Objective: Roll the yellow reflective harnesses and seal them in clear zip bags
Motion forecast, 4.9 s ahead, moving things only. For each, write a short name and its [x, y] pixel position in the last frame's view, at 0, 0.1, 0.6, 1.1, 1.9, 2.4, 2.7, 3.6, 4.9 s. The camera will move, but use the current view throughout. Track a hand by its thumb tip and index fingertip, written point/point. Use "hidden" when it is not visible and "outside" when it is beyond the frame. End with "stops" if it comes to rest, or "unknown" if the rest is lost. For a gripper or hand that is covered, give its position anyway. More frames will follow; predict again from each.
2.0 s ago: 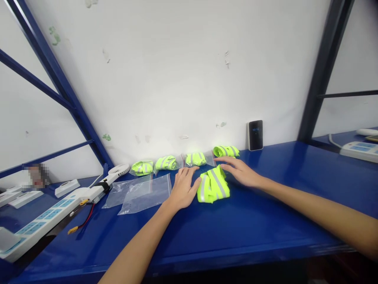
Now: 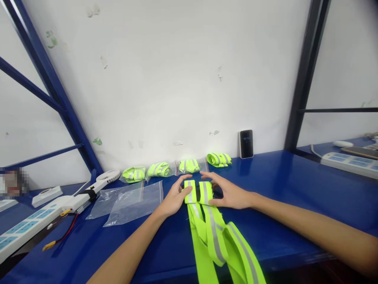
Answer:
yellow reflective harness: [210, 225] [208, 226] [214, 221] [213, 223] [203, 221] stops
left hand: [192, 186]/[193, 177] [191, 184]/[192, 177] [189, 186]/[186, 167] [190, 192]/[193, 177] [189, 180]/[188, 171] [197, 186]/[200, 180] [197, 186]/[198, 181] [193, 189]/[196, 181] [196, 185]/[195, 173]
right hand: [209, 204]/[200, 173] [212, 208]/[199, 179] [212, 178]/[208, 165] [204, 172]/[199, 172] [204, 182]/[196, 178] [205, 181]/[199, 178] [201, 189]/[195, 183] [199, 191]/[197, 177] [200, 192]/[199, 179]

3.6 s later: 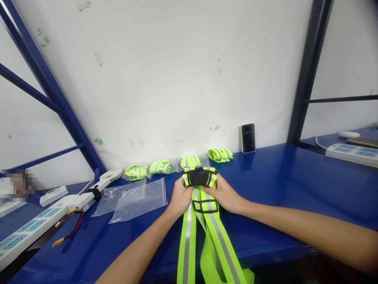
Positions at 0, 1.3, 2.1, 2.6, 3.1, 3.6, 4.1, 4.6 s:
left hand: [195, 185]/[198, 177] [198, 181]/[197, 169] [196, 181]/[196, 172] [193, 181]/[193, 175] [190, 187]/[195, 169] [198, 186]/[198, 175] [199, 183]/[201, 174] [193, 179]/[193, 167]
right hand: [201, 187]/[199, 172] [202, 187]/[201, 174] [205, 186]/[203, 163] [207, 187]/[199, 170] [207, 179]/[202, 173] [210, 179]/[212, 151] [210, 177]/[206, 164] [206, 181]/[201, 165]

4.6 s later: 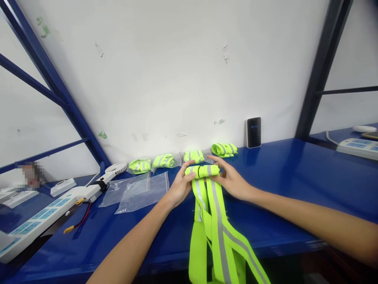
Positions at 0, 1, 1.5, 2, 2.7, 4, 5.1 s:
yellow reflective harness: [211, 215] [221, 211] [220, 210] [221, 210] [215, 198] [219, 190] [206, 195]
left hand: [197, 172]/[196, 161] [204, 181]/[200, 168] [206, 189]/[197, 162] [197, 172]/[201, 169] [191, 174]/[188, 163] [199, 177]/[192, 164] [197, 184]/[194, 168]
right hand: [210, 174]/[205, 158] [208, 176]/[206, 168] [211, 174]/[209, 155] [211, 176]/[205, 167] [221, 164]/[211, 160] [210, 169]/[211, 177] [208, 183]/[203, 168]

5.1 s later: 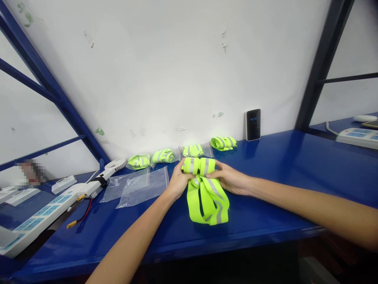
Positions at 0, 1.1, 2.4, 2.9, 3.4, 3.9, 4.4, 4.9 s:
yellow reflective harness: [205, 188] [204, 178] [203, 171] [206, 160] [206, 168] [205, 168] [205, 168] [203, 165]
left hand: [196, 177]/[193, 162] [194, 172]/[190, 159] [196, 172]/[199, 161] [205, 178]/[199, 158] [206, 183]/[202, 167] [206, 182]/[202, 164] [204, 178]/[202, 163] [202, 176]/[201, 161]
right hand: [207, 176]/[202, 161] [206, 178]/[205, 166] [210, 169]/[203, 160] [208, 164]/[204, 156] [207, 170]/[201, 162] [206, 170]/[201, 162] [207, 170]/[202, 159] [209, 166]/[203, 155]

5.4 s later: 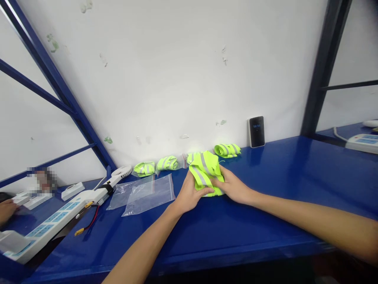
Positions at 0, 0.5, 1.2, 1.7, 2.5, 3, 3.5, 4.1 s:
yellow reflective harness: [207, 174] [209, 171] [211, 173] [213, 177] [217, 180] [221, 188] [212, 181] [216, 183]
left hand: [212, 189]/[204, 168] [214, 183]/[206, 167] [217, 183]/[210, 169] [218, 190]/[214, 179] [213, 193]/[218, 195] [220, 196]/[225, 204] [213, 183]/[204, 163] [213, 183]/[213, 173]
right hand: [209, 179]/[205, 167] [211, 172]/[207, 163] [214, 170]/[207, 165] [213, 165]/[208, 171] [212, 170]/[208, 175] [212, 177]/[208, 183] [210, 177]/[211, 168] [209, 175]/[208, 176]

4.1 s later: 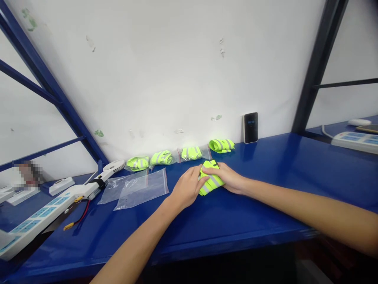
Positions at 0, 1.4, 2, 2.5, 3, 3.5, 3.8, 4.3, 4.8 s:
yellow reflective harness: [210, 177] [214, 164] [212, 172] [210, 173] [210, 174] [204, 173] [185, 180] [188, 178] [194, 178]
clear zip bag: [143, 189] [183, 179] [182, 185] [177, 181] [178, 180] [180, 178] [187, 180] [197, 176] [199, 175]
left hand: [207, 177]/[208, 168] [206, 193]/[196, 173] [212, 193]/[202, 164] [212, 190]/[206, 160] [212, 187]/[219, 159] [207, 184]/[210, 157] [214, 185]/[226, 165] [210, 176]/[209, 153] [200, 174]/[193, 170]
right hand: [203, 170]/[202, 170] [214, 154]/[216, 149] [208, 164]/[211, 162] [206, 163]/[208, 161] [208, 162]/[204, 163] [207, 168]/[207, 160] [208, 175]/[210, 177] [213, 171]/[210, 178] [209, 172]/[215, 175]

